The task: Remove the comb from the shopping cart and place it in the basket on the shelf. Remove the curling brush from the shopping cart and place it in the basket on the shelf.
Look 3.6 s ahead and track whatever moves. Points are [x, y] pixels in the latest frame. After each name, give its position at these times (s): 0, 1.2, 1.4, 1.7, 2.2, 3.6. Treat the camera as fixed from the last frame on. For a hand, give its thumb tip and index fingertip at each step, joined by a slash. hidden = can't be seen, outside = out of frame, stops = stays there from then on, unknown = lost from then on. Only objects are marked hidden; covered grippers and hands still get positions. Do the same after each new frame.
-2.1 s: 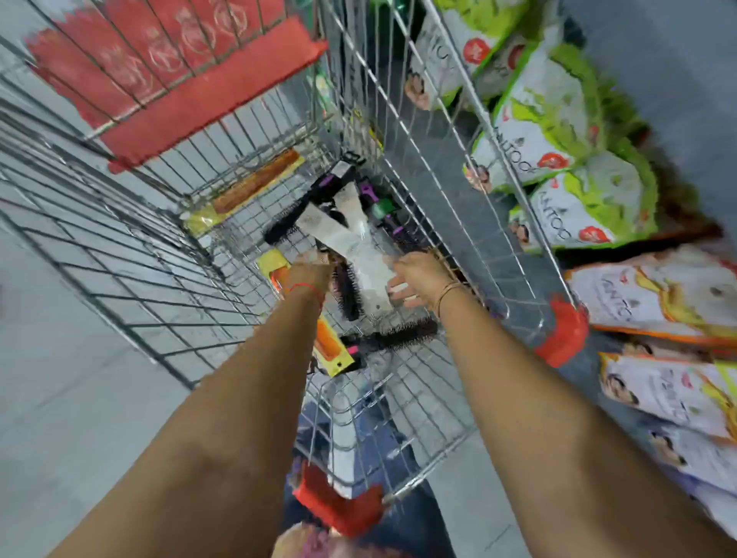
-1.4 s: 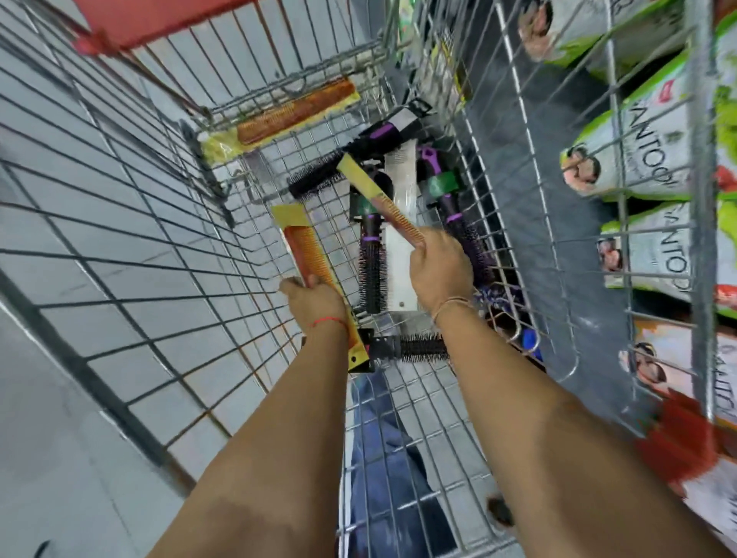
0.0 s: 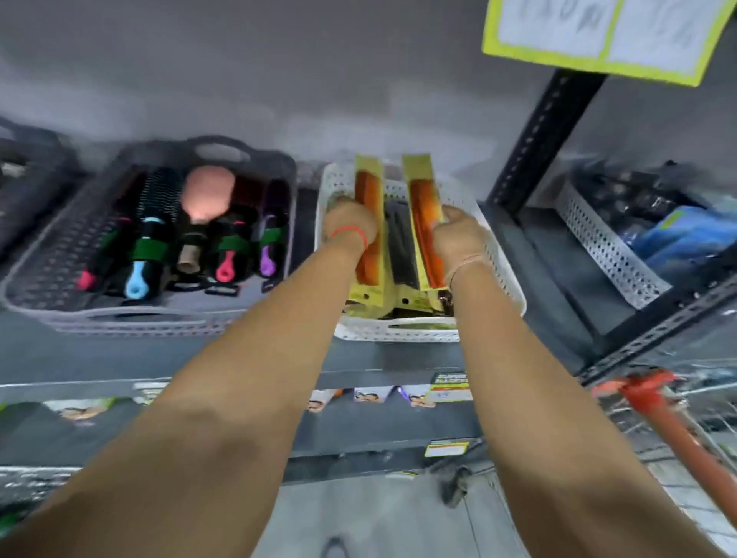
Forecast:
left hand: [355, 206]/[343, 209] outside outside outside outside outside
right hand: [437, 221]/[430, 217] outside outside outside outside outside

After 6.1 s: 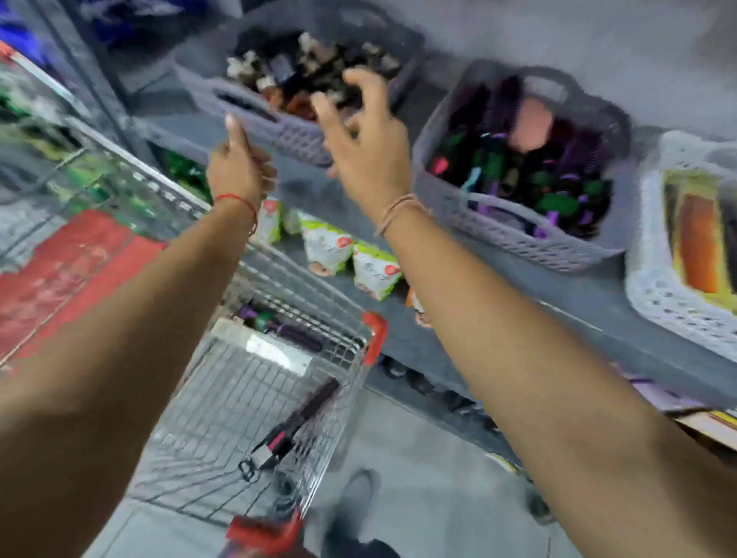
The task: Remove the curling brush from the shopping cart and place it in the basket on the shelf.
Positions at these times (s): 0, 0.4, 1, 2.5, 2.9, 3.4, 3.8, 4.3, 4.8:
black and pink curling brush: [293, 428] [293, 428] [296, 415] [213, 369] [210, 350] [272, 147] [394, 128] [480, 115] [480, 126]
black and purple curling brush: [280, 328] [280, 328] [278, 335] [259, 367] [283, 326] [440, 160] [642, 108] [590, 174] [591, 175]
left hand: [227, 117]/[269, 160] [221, 339]/[225, 356] [284, 436]/[286, 419] [232, 380]/[217, 384] [222, 350]/[215, 354] [257, 196]/[269, 186] unknown
right hand: [319, 99]/[345, 81] [241, 313]/[256, 309] [281, 344]/[285, 328] [267, 397]/[277, 385] [278, 350]/[299, 351] [435, 220]/[432, 244] [657, 123]/[619, 157] [592, 189]/[607, 182] [573, 202]/[587, 200]

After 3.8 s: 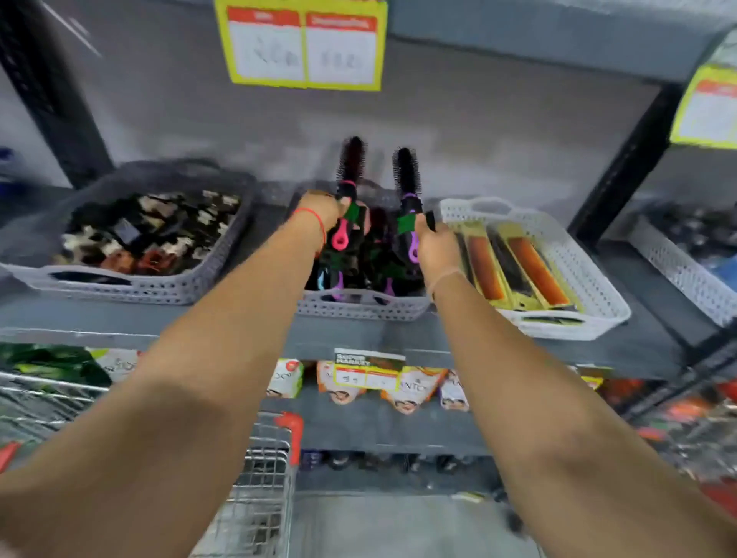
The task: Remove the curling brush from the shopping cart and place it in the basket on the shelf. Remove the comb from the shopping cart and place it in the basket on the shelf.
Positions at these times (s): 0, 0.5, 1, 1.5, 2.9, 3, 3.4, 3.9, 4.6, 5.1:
black and pink curling brush: [243, 268] [310, 230] [313, 238] [334, 222] [368, 258] stops
black and purple curling brush: [409, 205] [403, 246] [404, 247] [401, 242] [394, 245] stops
orange comb in white-backed yellow pack: [128, 556] [128, 556] [128, 556] [128, 556] [128, 556] [128, 556] [128, 556] [128, 556] [198, 526] [211, 357]
orange comb in yellow pack: outside outside outside outside outside outside outside outside outside [104, 405]
right hand: [420, 212]/[411, 236] [409, 257]/[417, 248] [402, 269]/[411, 263] [413, 257]/[418, 244] [242, 258]/[247, 237] [156, 310]/[165, 285] [113, 498]/[133, 457] outside [167, 531]/[165, 522] [176, 424]/[192, 411]

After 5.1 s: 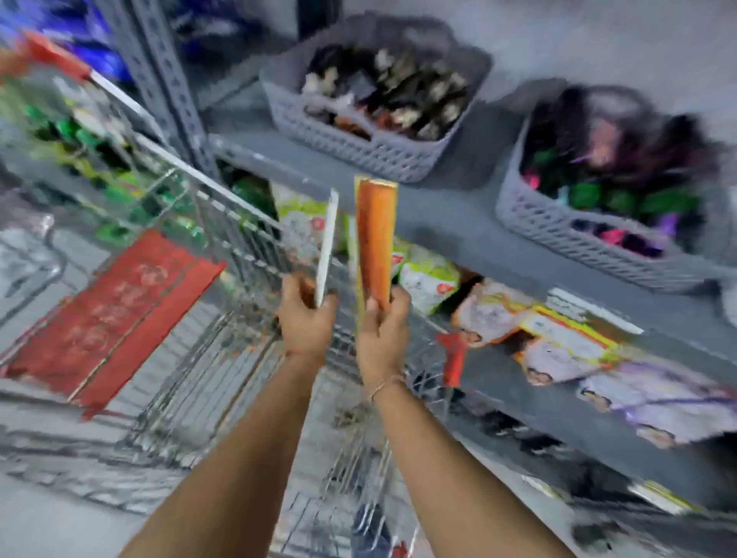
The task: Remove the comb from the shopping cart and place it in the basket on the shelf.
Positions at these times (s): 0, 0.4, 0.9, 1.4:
orange comb in white-backed yellow pack: [374, 247] outside outside outside
orange comb in yellow pack: [326, 251] [697, 173] outside outside
left hand: [329, 291]/[315, 294] [709, 159]/outside outside outside
right hand: [371, 296]/[380, 290] outside outside outside

